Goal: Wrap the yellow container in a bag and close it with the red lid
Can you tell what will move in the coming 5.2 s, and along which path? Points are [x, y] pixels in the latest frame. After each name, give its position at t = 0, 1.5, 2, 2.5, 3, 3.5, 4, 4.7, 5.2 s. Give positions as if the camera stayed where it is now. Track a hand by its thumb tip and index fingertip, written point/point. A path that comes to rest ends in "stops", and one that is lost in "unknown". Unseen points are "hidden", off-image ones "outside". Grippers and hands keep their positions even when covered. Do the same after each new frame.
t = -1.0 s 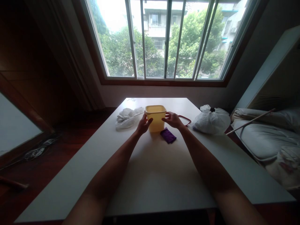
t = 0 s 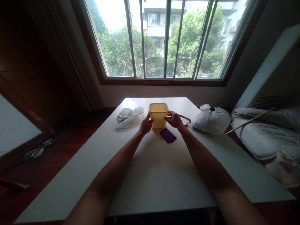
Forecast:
translucent white plastic bag: [129, 118] [134, 129] [142, 129] [145, 130] [150, 128] [155, 128] [152, 126] [161, 132] [155, 141]
right hand: [165, 118]/[166, 112] [151, 127]/[149, 120] [155, 115]/[155, 114] [167, 104]/[169, 104] [168, 107]/[168, 107] [176, 99]/[176, 102] [172, 115]/[172, 108] [184, 112]/[178, 110] [176, 124]/[172, 123]

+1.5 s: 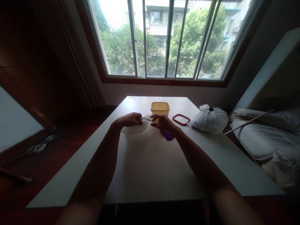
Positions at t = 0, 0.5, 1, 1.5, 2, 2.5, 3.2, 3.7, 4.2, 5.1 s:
translucent white plastic bag: [136, 126] [144, 126] [146, 127] [151, 125] [156, 125] [153, 123] [161, 130] [156, 137] [152, 140] [149, 136]
left hand: [142, 124]/[141, 123] [149, 115]/[149, 111] [149, 114]/[147, 109] [147, 112]/[147, 106] [146, 121]/[142, 124] [133, 105]/[134, 105] [141, 118]/[138, 123] [137, 122]/[137, 124] [138, 134]/[133, 130] unknown
right hand: [152, 124]/[150, 118] [156, 113]/[156, 112] [168, 103]/[169, 103] [169, 106]/[168, 106] [176, 99]/[176, 101] [172, 114]/[172, 106] [184, 111]/[178, 109] [175, 122]/[171, 121] [170, 138]/[172, 135] [174, 130]/[174, 129]

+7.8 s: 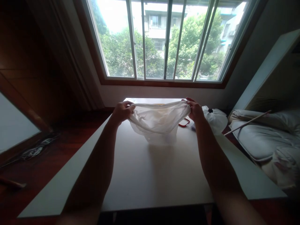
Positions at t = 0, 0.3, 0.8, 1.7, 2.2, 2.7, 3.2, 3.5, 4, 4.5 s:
yellow plastic container: [159, 105] [159, 105] [159, 105] [162, 115] [161, 119] [161, 124] [159, 119] [159, 120] [169, 115] [166, 114]
translucent white plastic bag: [158, 122] [161, 123] [163, 130] [193, 95] [173, 100] [165, 109] [165, 112] [166, 114] hidden hidden
left hand: [136, 106]/[135, 106] [142, 106]/[145, 106] [154, 108]/[157, 108] [159, 120]/[157, 114] [161, 121]/[159, 120] [163, 123]/[162, 121] [163, 120]/[156, 106] [163, 131]/[155, 106] [164, 131]/[160, 107] [164, 130]/[162, 108]
right hand: [185, 100]/[185, 98] [172, 109]/[170, 104] [159, 119]/[159, 120] [204, 91]/[205, 88] [183, 96]/[183, 96] [167, 116]/[165, 116] [165, 119]/[165, 118] [165, 119]/[164, 118] unknown

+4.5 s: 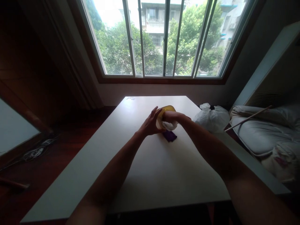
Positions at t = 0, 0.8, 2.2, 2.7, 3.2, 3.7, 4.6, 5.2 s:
translucent white plastic bag: hidden [164, 126] [166, 120] [167, 121] [168, 121] [168, 121] [168, 121] [170, 119]
left hand: [165, 131]/[162, 108] [164, 130]/[161, 114] [161, 126]/[160, 114] [160, 128]/[161, 113] [164, 123]/[158, 112] [164, 126]/[158, 112] [163, 128]/[160, 111] [163, 130]/[162, 112]

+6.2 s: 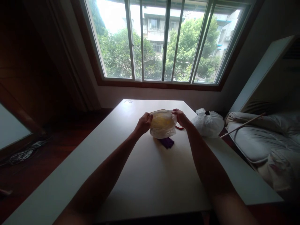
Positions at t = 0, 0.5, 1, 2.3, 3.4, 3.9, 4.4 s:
translucent white plastic bag: [163, 126] [162, 126] [163, 125] [160, 127] [163, 127] [160, 127] [158, 129]
left hand: [153, 115]/[152, 119] [152, 114]/[151, 119] [151, 112]/[151, 115] [146, 125]/[148, 120] [156, 135]/[147, 112] [145, 116]/[147, 116] [153, 120]/[152, 121]
right hand: [172, 112]/[171, 113] [168, 110]/[171, 114] [171, 122]/[166, 112] stops

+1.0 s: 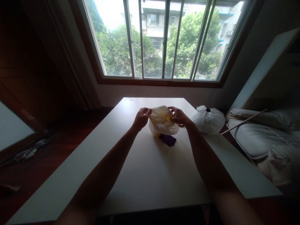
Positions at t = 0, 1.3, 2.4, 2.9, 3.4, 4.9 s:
translucent white plastic bag: [164, 122] [161, 124] [163, 125] [160, 124] [159, 127] [160, 133]
left hand: [152, 110]/[151, 113] [147, 122]/[149, 118] [157, 133]/[148, 110] [146, 113]/[148, 113] [154, 118]/[153, 118] [154, 116]/[154, 116]

